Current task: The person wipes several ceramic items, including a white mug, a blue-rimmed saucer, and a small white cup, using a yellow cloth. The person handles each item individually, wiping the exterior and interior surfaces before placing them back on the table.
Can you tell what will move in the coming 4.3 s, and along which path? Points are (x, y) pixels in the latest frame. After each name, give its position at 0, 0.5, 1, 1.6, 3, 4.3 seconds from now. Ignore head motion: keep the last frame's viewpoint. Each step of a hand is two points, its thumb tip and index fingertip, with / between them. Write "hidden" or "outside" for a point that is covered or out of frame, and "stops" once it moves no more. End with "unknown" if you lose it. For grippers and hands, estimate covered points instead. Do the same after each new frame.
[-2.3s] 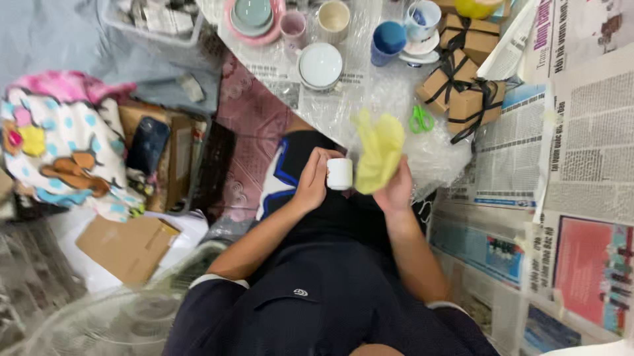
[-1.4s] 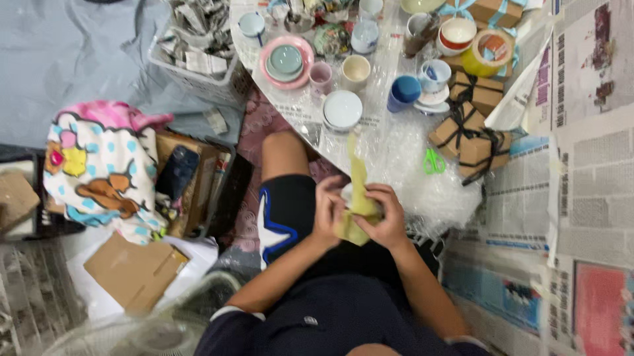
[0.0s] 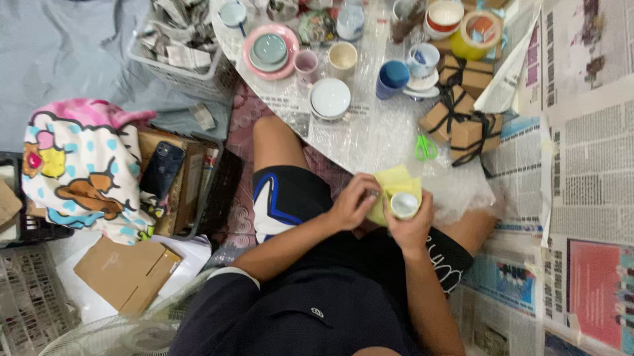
yellow cloth: (394, 186) (388, 210) (417, 184) (391, 128) (406, 172) (394, 151)
small white cup: (404, 206) (404, 218) (429, 188) (403, 151) (395, 171) (387, 162)
left hand: (374, 197)/(377, 188) (359, 186)/(360, 176) (396, 194)/(414, 184) (399, 159)/(405, 147) (397, 185)/(406, 154) (396, 168)/(396, 131)
right hand: (385, 200)/(411, 188) (382, 220)/(409, 203) (401, 193)/(439, 171) (390, 153)/(402, 132) (384, 179)/(405, 134) (383, 168)/(405, 133)

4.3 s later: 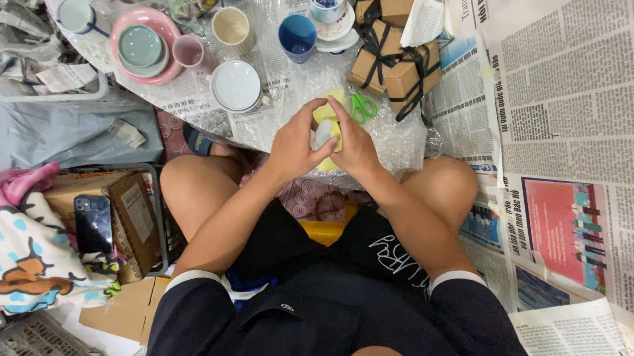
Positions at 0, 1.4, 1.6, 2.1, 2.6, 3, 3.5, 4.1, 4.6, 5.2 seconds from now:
yellow cloth: (331, 121) (341, 135) (343, 137) (346, 138) (349, 102) (347, 104) (346, 136) (349, 105) (340, 134) (354, 105)
small white cup: (326, 136) (327, 125) (328, 127) (328, 127) (333, 127) (336, 121) (337, 126) (331, 127) (332, 120) (338, 118)
left hand: (336, 142)/(323, 101) (334, 134)/(324, 99) (338, 144)/(324, 104) (335, 147)/(323, 111) (326, 126)/(331, 120) (331, 132)/(333, 116) (336, 146)/(336, 110) (328, 128)/(332, 120) (331, 124)/(332, 114) (325, 116)/(333, 118)
right hand: (327, 140)/(334, 98) (341, 115)/(338, 111) (337, 117)/(337, 111) (345, 114)/(342, 108) (334, 145)/(346, 117) (340, 128)/(350, 111) (348, 117)/(351, 106) (327, 142)/(342, 120) (335, 121)/(344, 107) (343, 124)/(353, 108)

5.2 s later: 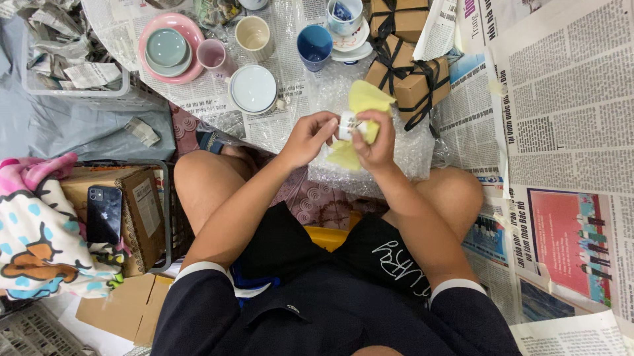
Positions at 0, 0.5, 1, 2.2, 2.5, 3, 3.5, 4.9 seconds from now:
yellow cloth: (365, 114) (353, 139) (354, 149) (352, 149) (351, 148) (355, 127) (328, 138) (347, 134)
small white cup: (349, 126) (346, 127) (344, 126) (341, 137) (341, 133) (271, 96) hidden hidden
tall blue tumbler: (314, 46) (314, 46) (314, 46) (314, 46) (314, 46) (314, 46) (314, 46) (243, 31)
left hand: (336, 123)/(343, 126) (339, 135)/(342, 126) (343, 146)/(340, 109) (342, 153)/(346, 122) (341, 148)/(341, 119) (298, 113)/(295, 78) (259, 47)/(246, 26) (251, 51)/(219, 6)
right hand: (353, 131)/(363, 116) (358, 122)/(358, 116) (353, 117)/(358, 110) (361, 108)/(345, 120) (362, 110)/(351, 123) (390, 112)/(359, 124) (350, 136)/(327, 133) (388, 122)/(352, 116)

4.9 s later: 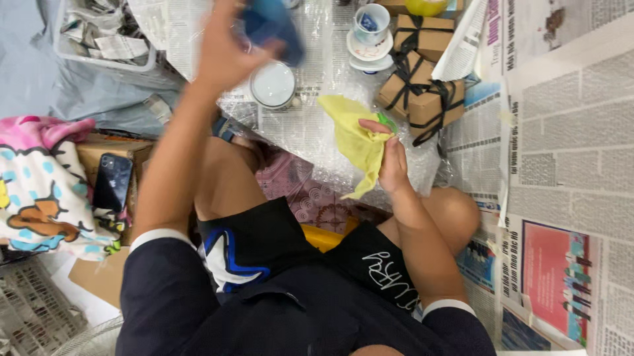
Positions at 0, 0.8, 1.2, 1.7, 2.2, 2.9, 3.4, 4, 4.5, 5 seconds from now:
yellow cloth: (357, 140) (352, 146) (348, 139) (351, 138) (349, 128) (351, 118) (358, 130) (348, 139) stops
tall blue tumbler: (271, 28) outside stops
small blue-and-white ceramic dish: (369, 22) (369, 22) (369, 22) (369, 22) (364, 20) (351, 78) (342, 118) (334, 135) (334, 126) (336, 130)
left hand: (276, 48)/(253, 1) (169, 7)/outside (247, 20)/outside (352, 46)/(349, 33) (358, 30)/(348, 17) (337, 135)/(336, 103) (345, 126)/(346, 118) (331, 114)/(350, 110) (337, 134)/(339, 102) (326, 109)/(347, 111)
right hand: (397, 135)/(364, 124) (382, 136)/(353, 130) (382, 131)/(350, 124) (385, 131)/(354, 119) (385, 127)/(352, 113) (352, 157)/(387, 122) (353, 139)/(358, 126) (344, 151)/(350, 134) (345, 143)/(350, 128) (348, 145)/(352, 133)

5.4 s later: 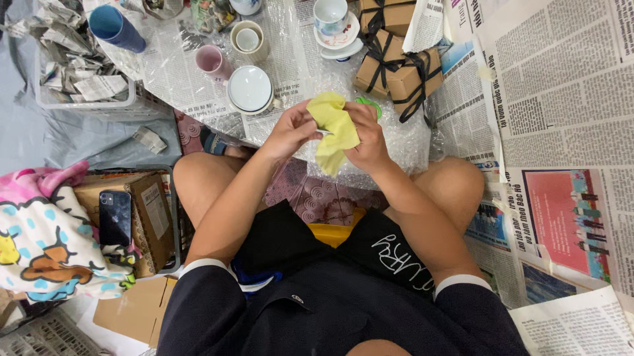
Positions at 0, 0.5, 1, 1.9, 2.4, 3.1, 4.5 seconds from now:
yellow cloth: (334, 129) (335, 124) (353, 100) (386, 104) (345, 125) (340, 123) (333, 143)
small blue-and-white ceramic dish: (323, 131) (327, 120) (330, 109) (359, 116) (330, 121) (325, 113) hidden
left hand: (318, 125)/(326, 102) (329, 134)/(329, 101) (323, 125)/(318, 91) (350, 135)/(344, 114) (329, 128)/(329, 111) (320, 121)/(323, 104) (320, 124)/(318, 113)
right hand: (334, 134)/(334, 120) (331, 135)/(341, 122) (345, 122)/(343, 110) (376, 120)/(376, 108) (340, 124)/(347, 107) (341, 126)/(341, 108) (344, 124)/(333, 122)

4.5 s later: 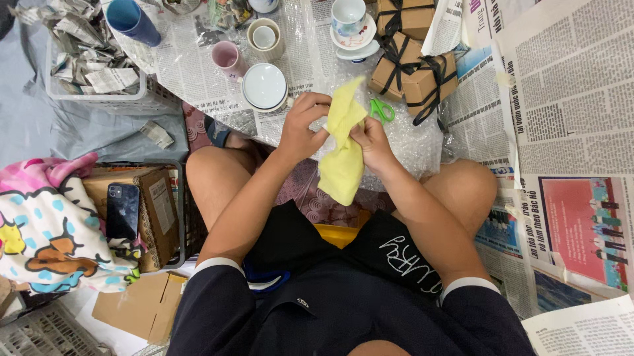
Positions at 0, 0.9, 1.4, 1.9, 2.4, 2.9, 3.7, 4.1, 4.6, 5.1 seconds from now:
yellow cloth: (344, 143) (345, 143) (338, 156) (330, 155) (330, 154) (377, 95) (329, 123) (340, 121) (337, 111) (342, 109)
left hand: (334, 124)/(333, 113) (338, 139)/(335, 126) (344, 139)/(349, 127) (350, 149)/(360, 138) (334, 155)/(344, 142) (323, 121)/(326, 114) (330, 130)/(328, 123) (325, 122)/(335, 122) (332, 119)/(337, 109) (334, 120)/(339, 109)
right hand: (356, 124)/(344, 123) (367, 117)/(376, 103) (360, 133)/(355, 115) (336, 168)/(341, 126) (342, 164)/(350, 135) (374, 111)/(394, 116) (331, 141)/(339, 115) (349, 128)/(349, 119) (347, 136)/(358, 101) (341, 132)/(359, 93)

